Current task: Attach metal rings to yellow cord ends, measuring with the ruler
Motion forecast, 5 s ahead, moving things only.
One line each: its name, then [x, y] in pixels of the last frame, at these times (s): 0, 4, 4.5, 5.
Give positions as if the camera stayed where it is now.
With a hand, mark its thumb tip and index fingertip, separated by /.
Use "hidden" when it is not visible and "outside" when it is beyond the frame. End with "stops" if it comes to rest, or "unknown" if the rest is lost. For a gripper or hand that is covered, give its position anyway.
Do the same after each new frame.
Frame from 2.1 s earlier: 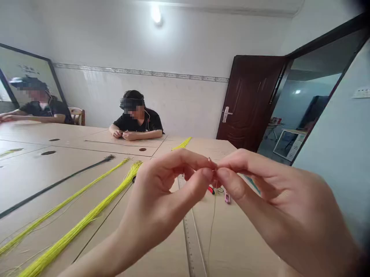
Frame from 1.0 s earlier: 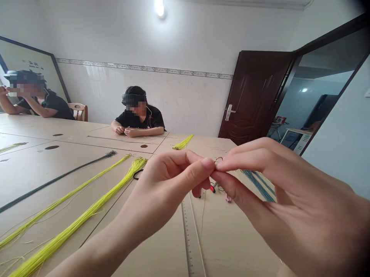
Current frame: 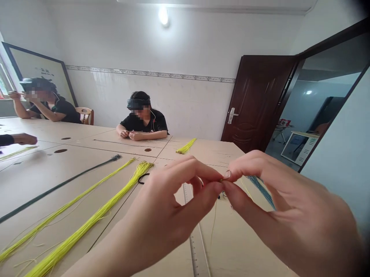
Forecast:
yellow cord with small metal hook ring: [224, 178] hidden [203, 179] [208, 176]

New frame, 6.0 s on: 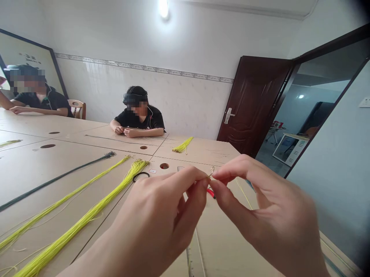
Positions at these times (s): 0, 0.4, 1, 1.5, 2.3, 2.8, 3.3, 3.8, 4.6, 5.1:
yellow cord with small metal hook ring: [210, 175] [210, 177] [208, 184] [208, 185] [211, 186] [203, 180] [201, 175] [200, 175] [197, 163] [199, 166]
red-handled pliers: [211, 193] [211, 193] [211, 193] [211, 193] [211, 193] [211, 193] hidden hidden [233, 166] [221, 169]
left hand: [201, 188]/[206, 199] [201, 189]/[201, 204] [201, 199]/[198, 215] [199, 202]/[200, 211] [198, 204]/[200, 215] [193, 194]/[190, 212] [190, 191]/[192, 204] [193, 191]/[190, 204] [190, 173]/[196, 188] [190, 174]/[194, 197]
right hand: [215, 184]/[215, 185] [213, 185]/[215, 191] [210, 194]/[214, 197] [212, 192]/[216, 201] [211, 192]/[219, 202] [218, 165]/[218, 169] unknown

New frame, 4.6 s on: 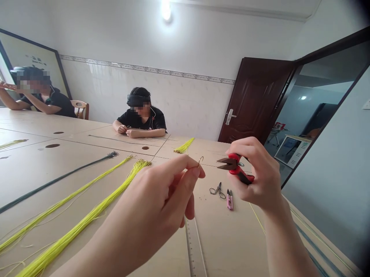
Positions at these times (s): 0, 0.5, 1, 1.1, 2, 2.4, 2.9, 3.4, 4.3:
yellow cord with small metal hook ring: [200, 163] [203, 166] [200, 165] [200, 165] [188, 154] [182, 152] [185, 150] [192, 147] [198, 149]
red-handled pliers: [236, 167] [223, 170] [223, 170] [223, 170] [213, 165] [207, 163] [208, 161] [213, 158] [225, 164]
left hand: [193, 173]/[199, 188] [194, 174]/[198, 197] [191, 175]/[191, 198] [189, 177]/[187, 201] unknown
right hand: [231, 168]/[225, 158] [228, 171]/[218, 162] [228, 169]/[220, 165] [229, 169]/[220, 165] [217, 178]/[207, 166] [212, 176]/[204, 166] [210, 175]/[209, 174] [216, 170]/[211, 168] [228, 175]/[223, 171]

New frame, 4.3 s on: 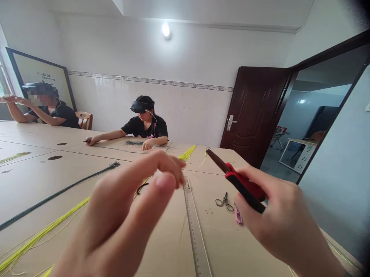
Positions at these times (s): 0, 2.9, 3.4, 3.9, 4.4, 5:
yellow cord with small metal hook ring: [203, 160] hidden hidden [226, 196] stops
red-handled pliers: [234, 176] hidden hidden [229, 211] stops

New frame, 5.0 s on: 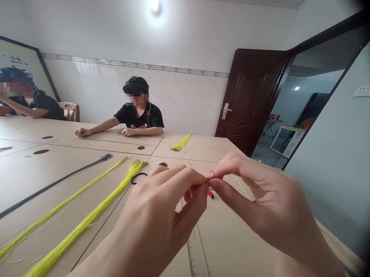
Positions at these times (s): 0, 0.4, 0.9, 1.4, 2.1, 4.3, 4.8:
yellow cord with small metal hook ring: [209, 178] [208, 178] [210, 184] [212, 189] [212, 191] [153, 158] hidden
left hand: [199, 187]/[203, 198] [197, 188]/[201, 200] [199, 192]/[208, 209] [202, 194]/[206, 215] [213, 195]/[204, 218] [155, 167]/[154, 201] unknown
right hand: [211, 184]/[211, 185] [211, 185]/[215, 190] [212, 188]/[218, 194] [215, 192]/[220, 196] [220, 196]/[224, 203] unknown

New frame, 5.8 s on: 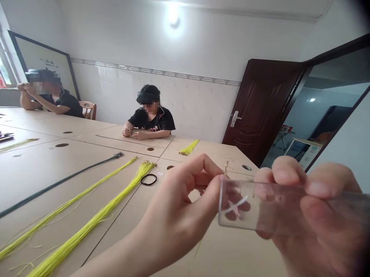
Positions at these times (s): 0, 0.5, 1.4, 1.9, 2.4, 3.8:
yellow cord with small metal hook ring: [225, 171] [242, 187] [252, 196] [253, 197] [252, 197] [220, 169]
clear plastic ruler: [298, 209] [332, 228] hidden [344, 215] [343, 216] [219, 232]
left hand: [229, 175]/[225, 197] [241, 193]/[241, 206] [248, 208]/[256, 217] [252, 211]/[263, 227] [249, 207]/[259, 225] [222, 175]/[225, 194]

